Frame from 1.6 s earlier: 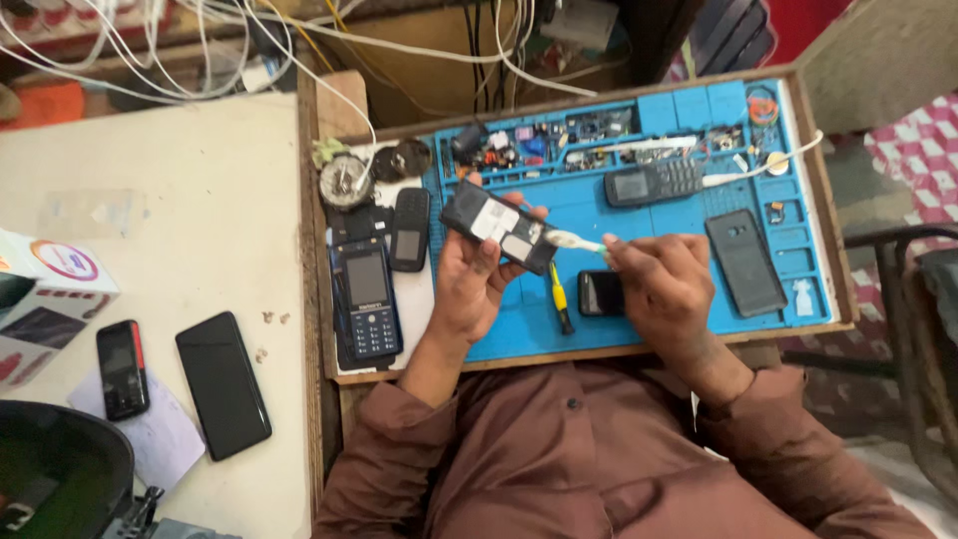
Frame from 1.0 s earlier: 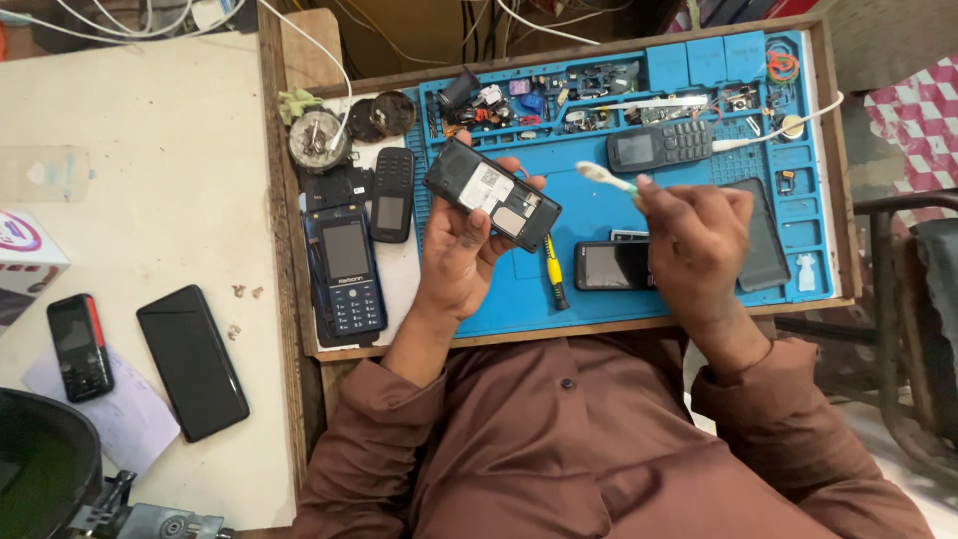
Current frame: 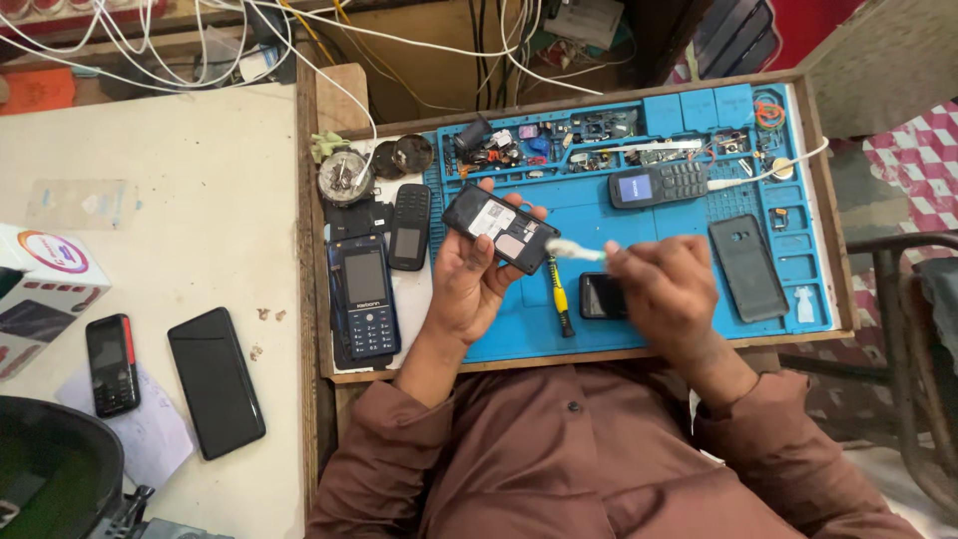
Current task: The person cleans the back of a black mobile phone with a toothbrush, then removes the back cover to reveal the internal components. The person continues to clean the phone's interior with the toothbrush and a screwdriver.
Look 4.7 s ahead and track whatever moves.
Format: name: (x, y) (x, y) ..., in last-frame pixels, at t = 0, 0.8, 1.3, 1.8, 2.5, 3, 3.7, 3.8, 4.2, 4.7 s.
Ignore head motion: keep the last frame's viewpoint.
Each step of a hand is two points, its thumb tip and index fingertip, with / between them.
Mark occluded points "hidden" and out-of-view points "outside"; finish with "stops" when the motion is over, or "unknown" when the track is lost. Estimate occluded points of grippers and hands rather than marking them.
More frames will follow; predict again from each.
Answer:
black mobile phone with open back: (500, 228) (494, 227) (494, 225) (494, 224) (498, 228) (506, 225) (507, 232) (506, 234) (552, 261) (560, 269)
white and green toothbrush: (605, 256) (607, 250) (585, 269) (604, 247) (608, 247) (588, 269) (583, 285) (625, 235) (603, 274) (625, 258)
left hand: (485, 237)/(490, 182) (481, 238)/(479, 179) (480, 234)/(478, 175) (483, 234)/(481, 171) (489, 239)/(485, 175) (494, 237)/(489, 174) (500, 254)/(490, 187) (497, 253)/(490, 186) (526, 262)/(567, 248) (537, 259)/(577, 244)
right hand: (611, 257)/(610, 256) (617, 257)/(607, 240) (597, 275)/(591, 256) (623, 257)/(606, 241) (622, 256)/(608, 238) (613, 266)/(600, 258) (607, 273)/(598, 271) (633, 246)/(627, 240) (615, 273)/(608, 259) (651, 256)/(630, 243)

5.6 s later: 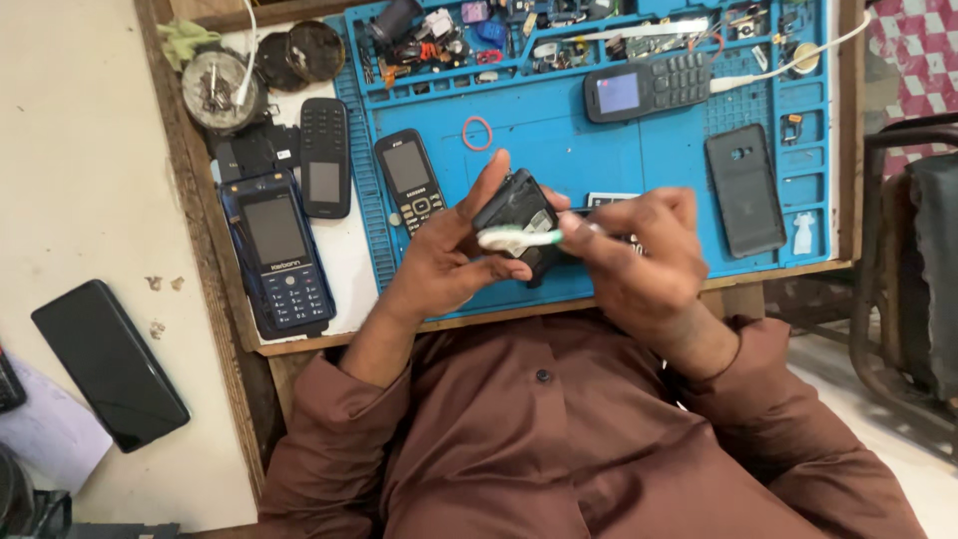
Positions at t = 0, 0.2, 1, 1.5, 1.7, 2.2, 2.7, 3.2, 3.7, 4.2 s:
black mobile phone with open back: (524, 225) (528, 232) (507, 217) (506, 219) (511, 220) (516, 235) (506, 246) (504, 241) stops
white and green toothbrush: (557, 237) (569, 223) (582, 199) (630, 149) (602, 193) (572, 217) (587, 202) (577, 213) (515, 293) (527, 284)
left hand: (531, 280)/(504, 157) (530, 281)/(518, 178) (504, 272)/(489, 152) (505, 269)/(495, 152) (505, 266)/(499, 150) (503, 262)/(514, 163) (484, 245)/(517, 177) (475, 218)/(527, 185) (474, 217)/(520, 186) (469, 218)/(506, 191)
right hand: (583, 218)/(571, 212) (582, 214)/(573, 205) (584, 205)/(577, 197) (638, 177)/(630, 158) (613, 195)/(609, 182) (582, 212)/(575, 203) (593, 203)/(579, 195) (594, 210)/(572, 202) (551, 275)/(539, 278) (552, 271)/(539, 273)

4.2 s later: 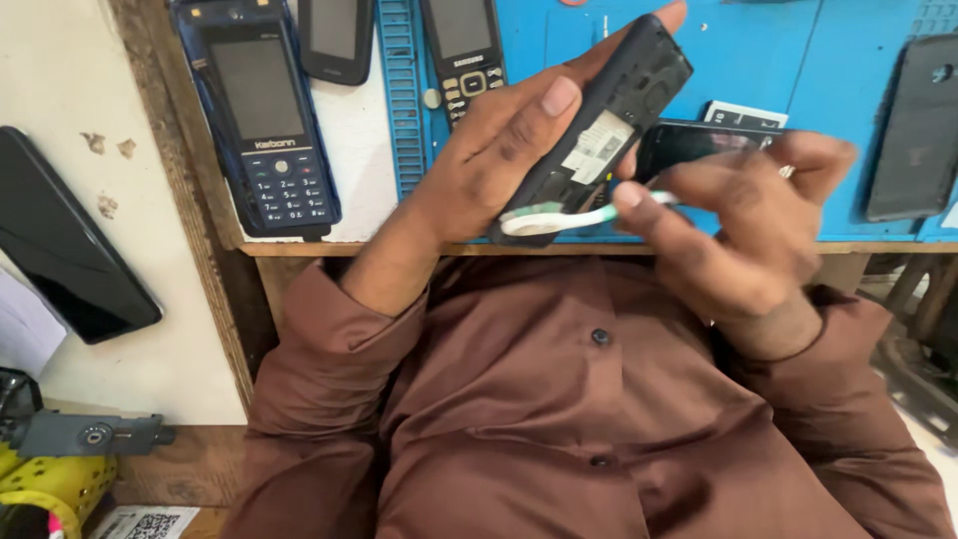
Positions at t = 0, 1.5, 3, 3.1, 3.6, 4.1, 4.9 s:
black mobile phone with open back: (599, 135) (617, 158) (609, 166) (603, 166) (618, 160) (632, 163) (628, 138)
white and green toothbrush: (611, 213) (636, 220) (697, 165) (800, 103) (727, 135) (929, 34) (800, 85)
left hand: (554, 100)/(612, 61) (604, 148)/(651, 67) (626, 140)/(679, 74) (621, 136)/(678, 69) (616, 123)/(680, 76) (605, 135)/(670, 88) (588, 116)/(653, 44)
right hand: (651, 200)/(636, 202) (657, 192)/(640, 198) (721, 143)/(708, 160) (782, 108)/(765, 119) (779, 111)/(761, 103) (902, 57)/(901, 10) (852, 89)/(825, 53)

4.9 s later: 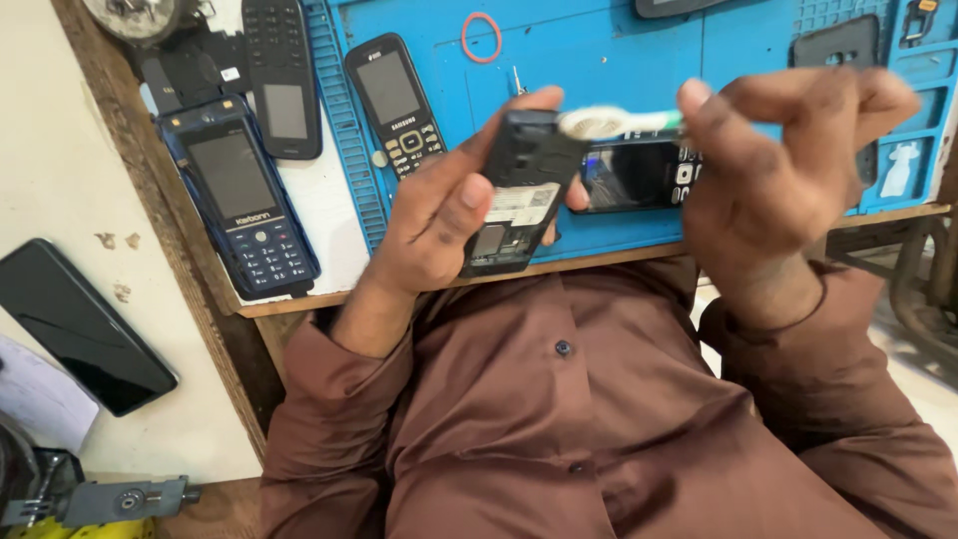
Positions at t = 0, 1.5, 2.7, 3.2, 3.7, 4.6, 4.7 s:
black mobile phone with open back: (524, 195) (465, 162) (472, 155) (456, 171) (484, 181) (514, 184) (517, 190)
white and green toothbrush: (675, 121) (589, 200) (543, 265) (523, 256) (544, 238) (550, 238) (537, 256)
left hand: (476, 187)/(536, 108) (400, 139)/(469, 75) (406, 133)/(487, 75) (400, 171)/(448, 37) (441, 182)/(503, 77) (495, 180)/(546, 99) (500, 182)/(548, 100)
right hand: (724, 116)/(683, 95) (605, 177)/(585, 190) (563, 240)/(541, 248) (558, 222)/(529, 226) (570, 210)/(547, 214) (555, 228)/(550, 232) (550, 235)/(546, 236)

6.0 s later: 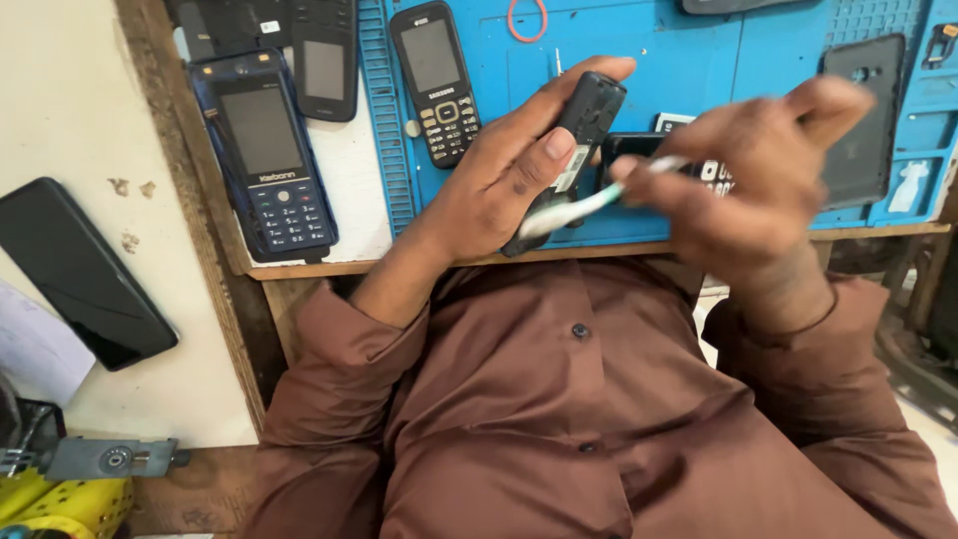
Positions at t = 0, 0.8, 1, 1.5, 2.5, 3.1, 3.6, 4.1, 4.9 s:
black mobile phone with open back: (570, 162) (573, 185) (579, 182) (561, 160) (522, 82) (530, 70) (536, 59) (532, 57) (580, 96)
white and green toothbrush: (612, 192) (642, 176) (619, 194) (744, 124) (625, 138) (655, 114) (694, 95) stops
left hand: (565, 137)/(602, 81) (573, 165)/(609, 71) (574, 173)/(613, 73) (522, 141)/(579, 47) (487, 115)/outside (503, 117)/outside (491, 107)/outside (492, 103)/outside (565, 169)/(540, 51)
right hand: (627, 175)/(610, 190) (651, 164)/(637, 176) (653, 164)/(630, 177) (768, 106)/(753, 96) (641, 137)/(638, 121) (669, 120)/(667, 105) (700, 98)/(707, 83) (699, 90)/(711, 80) (705, 94)/(708, 74)

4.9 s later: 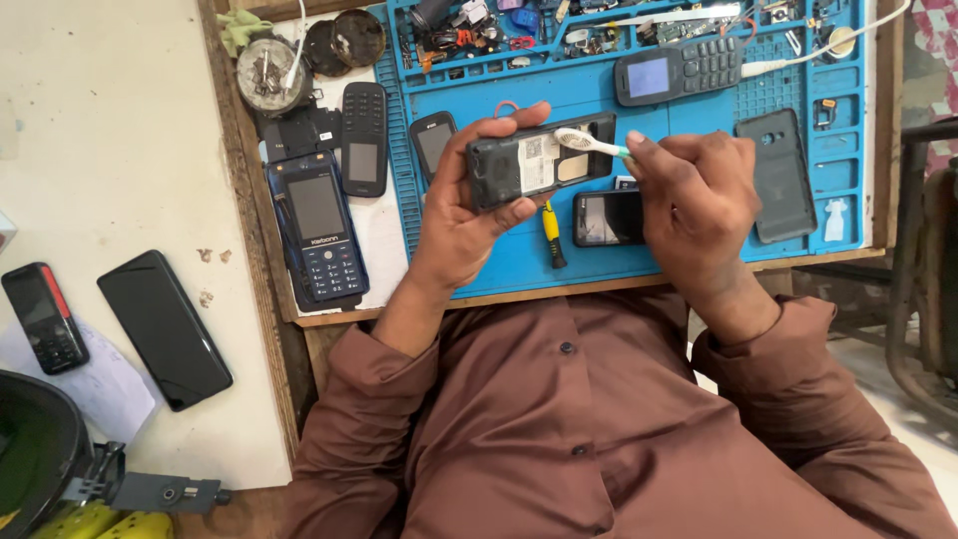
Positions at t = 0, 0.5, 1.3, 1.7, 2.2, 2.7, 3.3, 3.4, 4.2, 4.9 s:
black mobile phone with open back: (540, 160) (542, 156) (547, 163) (558, 166) (559, 174) (559, 166) (537, 149) (543, 147) (509, 116) (561, 197)
white and green toothbrush: (624, 153) (674, 136) (634, 151) (639, 148) (640, 154) (610, 163) (633, 151) (644, 146) (633, 133) (625, 132)
left hand: (536, 210)/(511, 134) (542, 196)/(505, 148) (532, 199)/(513, 159) (517, 182)/(514, 171) (503, 186)/(540, 131) (491, 170)/(543, 129) (461, 162)/(508, 127) (467, 163)/(503, 135) (458, 164)/(472, 114) (487, 170)/(514, 143)
right hand: (634, 158)/(626, 142) (678, 144)/(682, 128) (646, 152)/(648, 139) (646, 148)/(647, 137) (652, 156)/(647, 141) (625, 167)/(618, 150) (634, 162)/(638, 144) (641, 156)/(652, 132) (641, 146)/(646, 121) (635, 168)/(627, 142)

